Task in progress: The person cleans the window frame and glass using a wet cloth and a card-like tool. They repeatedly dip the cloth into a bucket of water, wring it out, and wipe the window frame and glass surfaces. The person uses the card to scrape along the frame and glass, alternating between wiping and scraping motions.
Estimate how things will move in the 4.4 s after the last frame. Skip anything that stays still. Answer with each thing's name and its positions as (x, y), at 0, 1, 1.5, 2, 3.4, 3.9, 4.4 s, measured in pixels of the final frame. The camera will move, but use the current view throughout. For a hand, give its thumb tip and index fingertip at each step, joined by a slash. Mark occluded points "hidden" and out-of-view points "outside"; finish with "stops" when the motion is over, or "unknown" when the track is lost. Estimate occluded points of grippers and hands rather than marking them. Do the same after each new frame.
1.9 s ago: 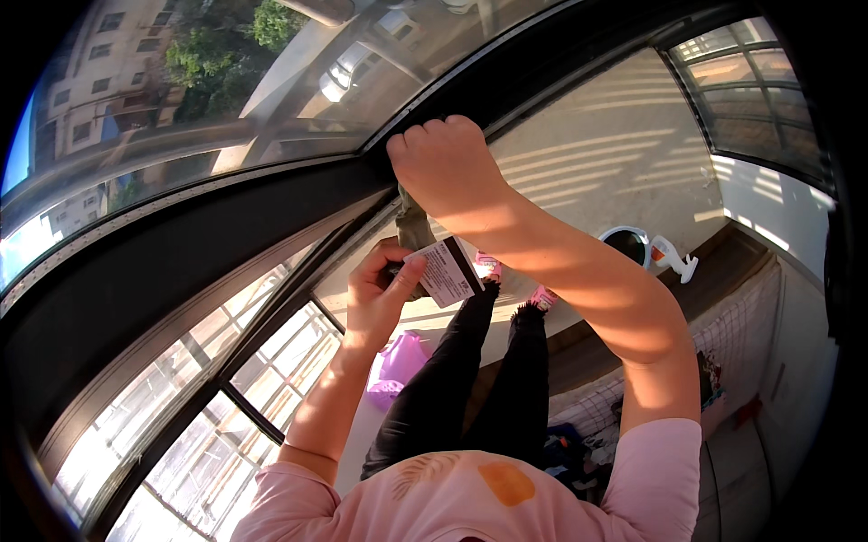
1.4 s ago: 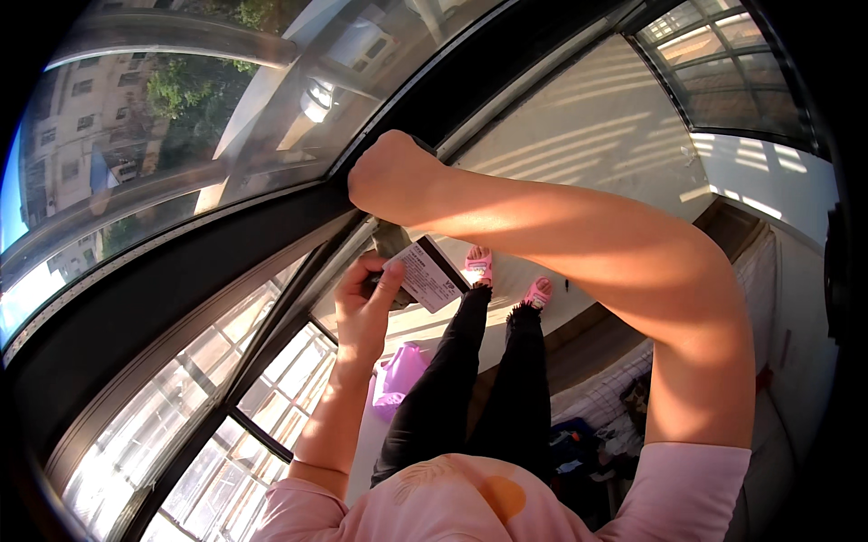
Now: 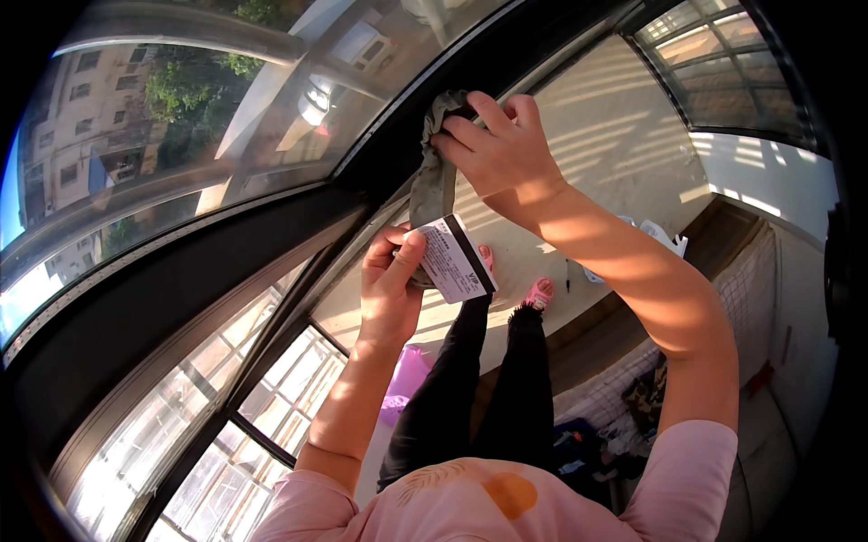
grey-green wet cloth: (433, 179) (455, 203) (601, 297) (616, 255) (607, 240) (602, 232) (601, 242)
white plastic card with black stripe: (453, 259) (456, 313) (590, 306) (615, 285) (543, 291) stops
left hand: (410, 237)/(416, 241) (418, 281)/(420, 290) (578, 285)/(579, 288) (626, 258)/(626, 243) (607, 230)/(608, 226) (602, 220)/(599, 218) (606, 230)/(603, 230)
right hand: (471, 150)/(447, 135) (479, 157)/(461, 156) (612, 289)/(608, 281) (610, 293)/(608, 289) (610, 250)/(613, 247) (606, 237)/(605, 236) (613, 241)/(614, 244)

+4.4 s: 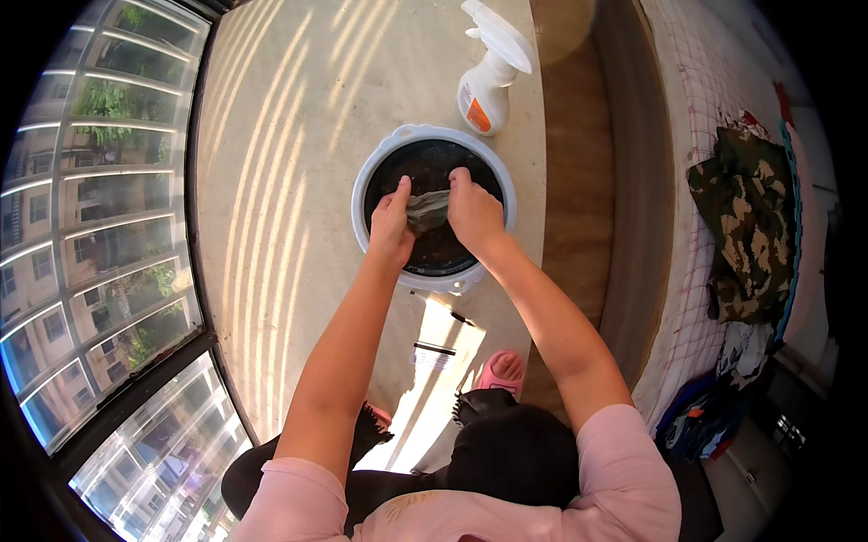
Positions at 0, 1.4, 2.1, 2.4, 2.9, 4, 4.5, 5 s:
grey-green wet cloth: (427, 210) (467, 183) (432, 203) (418, 202) (421, 205) (435, 207) (461, 236) (426, 194)
left hand: (411, 187)/(412, 191) (440, 221)/(443, 216) (415, 187)/(422, 181) (403, 211)/(392, 187) (414, 193)/(427, 201) (431, 219)/(420, 206) (493, 245)/(460, 235) (444, 188)/(415, 214)
right hand: (441, 186)/(452, 185) (452, 157)/(461, 128) (461, 193)/(446, 194) (442, 211)/(440, 189) (390, 231)/(403, 231) (434, 213)/(428, 215) (484, 235)/(469, 276) (413, 229)/(430, 239)

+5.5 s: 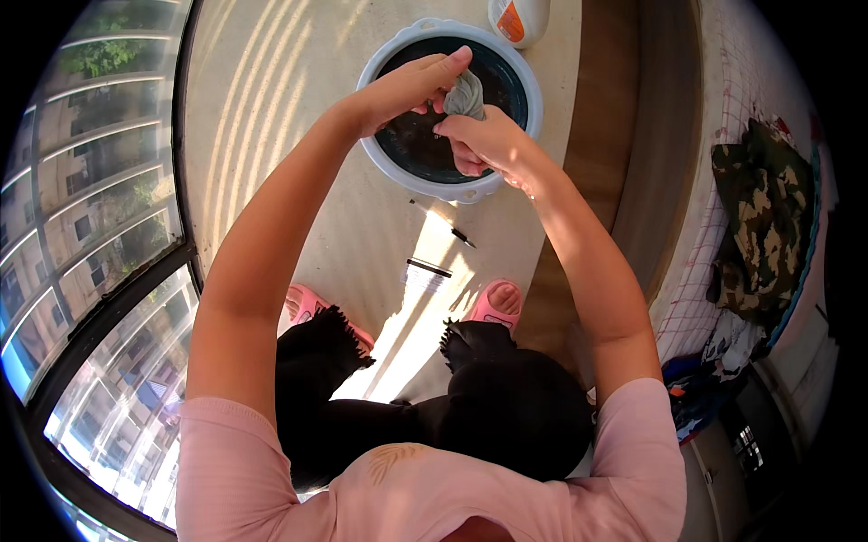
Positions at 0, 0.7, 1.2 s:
left hand: (460, 49)/(461, 90) (514, 30)/(544, 54) (456, 45)/(453, 42)
right hand: (442, 126)/(464, 140) (437, 132)/(508, 139) (456, 154)/(464, 142)

